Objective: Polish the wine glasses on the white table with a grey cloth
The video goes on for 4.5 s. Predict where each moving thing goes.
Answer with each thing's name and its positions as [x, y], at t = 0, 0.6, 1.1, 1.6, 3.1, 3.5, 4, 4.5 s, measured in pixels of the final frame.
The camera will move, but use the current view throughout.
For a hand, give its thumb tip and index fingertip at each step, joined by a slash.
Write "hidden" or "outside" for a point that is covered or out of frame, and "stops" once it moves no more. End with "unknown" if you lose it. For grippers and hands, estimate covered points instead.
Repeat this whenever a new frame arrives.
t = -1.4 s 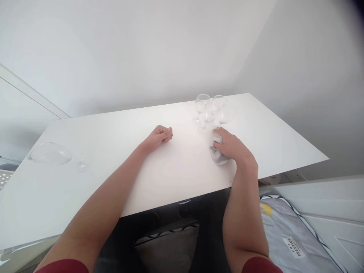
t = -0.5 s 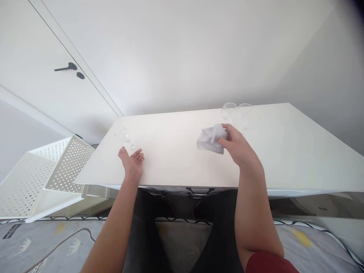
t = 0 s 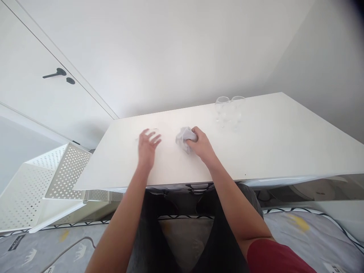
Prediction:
grey cloth: [185, 138] [179, 139] [168, 136] [172, 138] [165, 148] [175, 139] [185, 133] [173, 142]
clear wine glass: [148, 138] [167, 135] [155, 131] [156, 131] [161, 147] [162, 138] [171, 139] [165, 136]
left hand: [137, 133]/[141, 131] [176, 137]/[174, 129] [170, 136]/[167, 126] [166, 142]/[164, 137] [175, 158]/[170, 170] [168, 144]/[172, 158] [175, 151]/[175, 165] [172, 147]/[177, 151]
right hand: [188, 143]/[191, 139] [177, 142]/[168, 141] [175, 147]/[168, 136] [172, 145]/[166, 139] [176, 155]/[165, 157] [177, 140]/[178, 143] [184, 138]/[180, 126] [173, 143]/[169, 146]

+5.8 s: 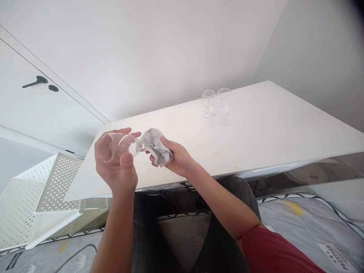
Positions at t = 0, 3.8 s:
grey cloth: [156, 146] [194, 142]
clear wine glass: [124, 146] [199, 120]
right hand: [158, 137]/[150, 148] [195, 147]/[190, 140]

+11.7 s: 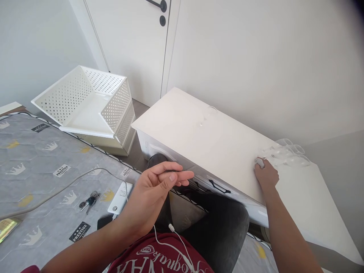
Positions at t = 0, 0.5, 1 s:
grey cloth: [259, 162] [227, 150] [200, 131]
clear wine glass: [267, 152] [239, 136] [208, 115]
left hand: [176, 173]/[179, 169] [177, 177]/[175, 176] unknown
right hand: [256, 164]/[259, 159] [227, 154]/[226, 146] [200, 133]/[199, 127]

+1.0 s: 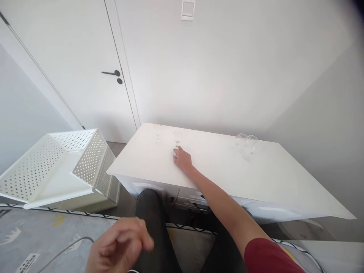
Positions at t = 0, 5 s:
grey cloth: [175, 153] [223, 167]
clear wine glass: [178, 137] [154, 131]
right hand: [175, 156]/[174, 150] [224, 171]/[218, 162]

